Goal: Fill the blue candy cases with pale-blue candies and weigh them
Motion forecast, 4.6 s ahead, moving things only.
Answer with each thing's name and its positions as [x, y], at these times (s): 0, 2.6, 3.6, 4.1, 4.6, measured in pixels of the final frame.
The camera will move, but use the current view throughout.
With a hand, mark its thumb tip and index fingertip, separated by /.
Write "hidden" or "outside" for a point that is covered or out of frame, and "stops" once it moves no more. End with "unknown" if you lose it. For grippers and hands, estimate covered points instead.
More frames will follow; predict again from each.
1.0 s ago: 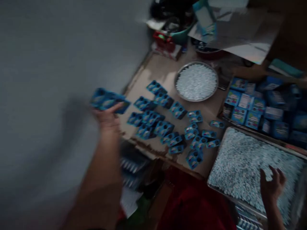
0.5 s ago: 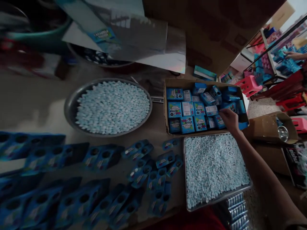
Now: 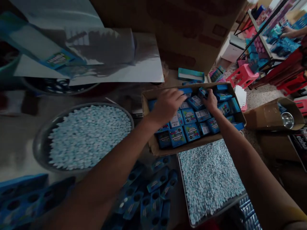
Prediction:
pair of blue candy cases: [203, 93] [191, 179] hidden [220, 176] [219, 179]
left hand: [182, 100]/[186, 99] [198, 186]/[189, 176] unknown
right hand: [202, 98]/[205, 93] [211, 168]/[204, 163] [221, 166]/[217, 157] [234, 158]/[232, 161] [244, 165]/[235, 167]

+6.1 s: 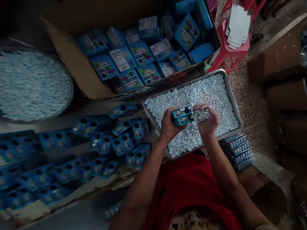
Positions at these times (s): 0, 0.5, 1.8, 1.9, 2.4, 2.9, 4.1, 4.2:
pair of blue candy cases: [182, 116] [178, 117] [183, 121] [182, 121] [176, 118] [167, 115] [168, 131] [169, 127]
left hand: [188, 124]/[178, 111] [187, 124]/[178, 109] [191, 127]/[179, 113] [192, 127]/[181, 113] [186, 124]/[175, 111] [181, 128]/[170, 111] [183, 138]/[173, 124] [184, 137]/[174, 122]
right hand: [211, 107]/[203, 111] [196, 109]/[185, 110] [212, 110]/[204, 114] [210, 108]/[201, 114] [215, 113]/[196, 108] [182, 123]/[183, 115] [186, 98]/[181, 112] [184, 101]/[181, 116]

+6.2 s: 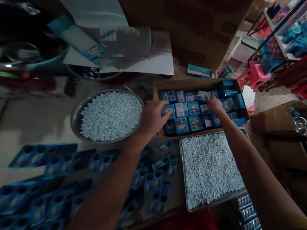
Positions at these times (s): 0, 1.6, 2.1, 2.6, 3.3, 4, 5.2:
pair of blue candy cases: [204, 96] [227, 187] [223, 206] [213, 176] [201, 173] [205, 159] [228, 170]
left hand: [180, 107]/[178, 101] [218, 179]/[213, 176] [235, 228]/[231, 193] [223, 197]/[210, 164] [209, 178]/[196, 166] [210, 163]/[203, 147] [233, 178]/[226, 158]
right hand: [205, 97]/[209, 101] [240, 197]/[226, 163] [215, 187]/[209, 182] [213, 195]/[211, 158] [209, 184]/[207, 160] [210, 150]/[207, 146] unknown

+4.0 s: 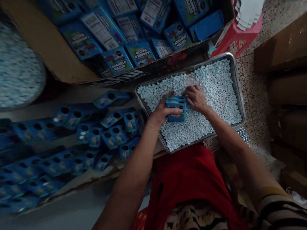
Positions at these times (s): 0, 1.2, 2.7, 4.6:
pair of blue candy cases: [176, 108] [202, 115] [179, 111] [190, 102]
left hand: [180, 111]/[173, 95] [206, 122]/[202, 103] [185, 118]/[174, 103] [201, 106]/[182, 96]

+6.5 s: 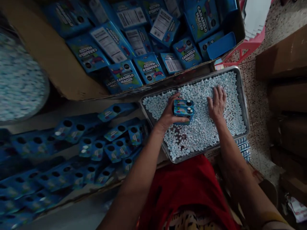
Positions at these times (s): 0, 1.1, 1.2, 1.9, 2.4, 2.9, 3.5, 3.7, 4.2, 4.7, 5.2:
pair of blue candy cases: hidden [185, 128] [191, 128] [164, 155] [104, 204] [89, 190] stops
pair of blue candy cases: hidden hidden hidden hidden hidden hidden [160, 24] [165, 34] [73, 70] [159, 119] [189, 135]
right hand: [209, 99]/[212, 90] [212, 120]/[203, 125] [222, 116]/[212, 122] [211, 126]/[213, 120] [202, 128]/[209, 114] [207, 132]/[211, 123] [159, 24]/[169, 19] [166, 53]/[165, 17] [108, 109]/[74, 53] [163, 129]/[174, 102] [195, 144]/[184, 127]

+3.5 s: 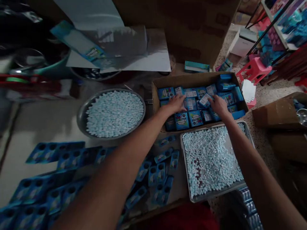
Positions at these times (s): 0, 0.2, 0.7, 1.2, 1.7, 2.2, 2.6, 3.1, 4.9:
pair of blue candy cases: [206, 100] [203, 101] [181, 121] [204, 148] [218, 163] [206, 165] [197, 171] [196, 145] [210, 157]
left hand: [188, 111]/[185, 101] [180, 113]/[184, 103] [176, 117]/[170, 109] [199, 145]/[193, 140] [222, 184]/[215, 151] [214, 182]/[204, 157] [206, 179]/[194, 164] [203, 148]/[195, 137] [212, 163]/[209, 150]
right hand: [206, 101]/[209, 99] [202, 109]/[204, 95] [187, 139]/[190, 118] [207, 155]/[210, 139] [226, 170]/[212, 157] [217, 165]/[211, 156] [207, 166]/[204, 153] [206, 144]/[204, 137] [243, 144]/[233, 147]

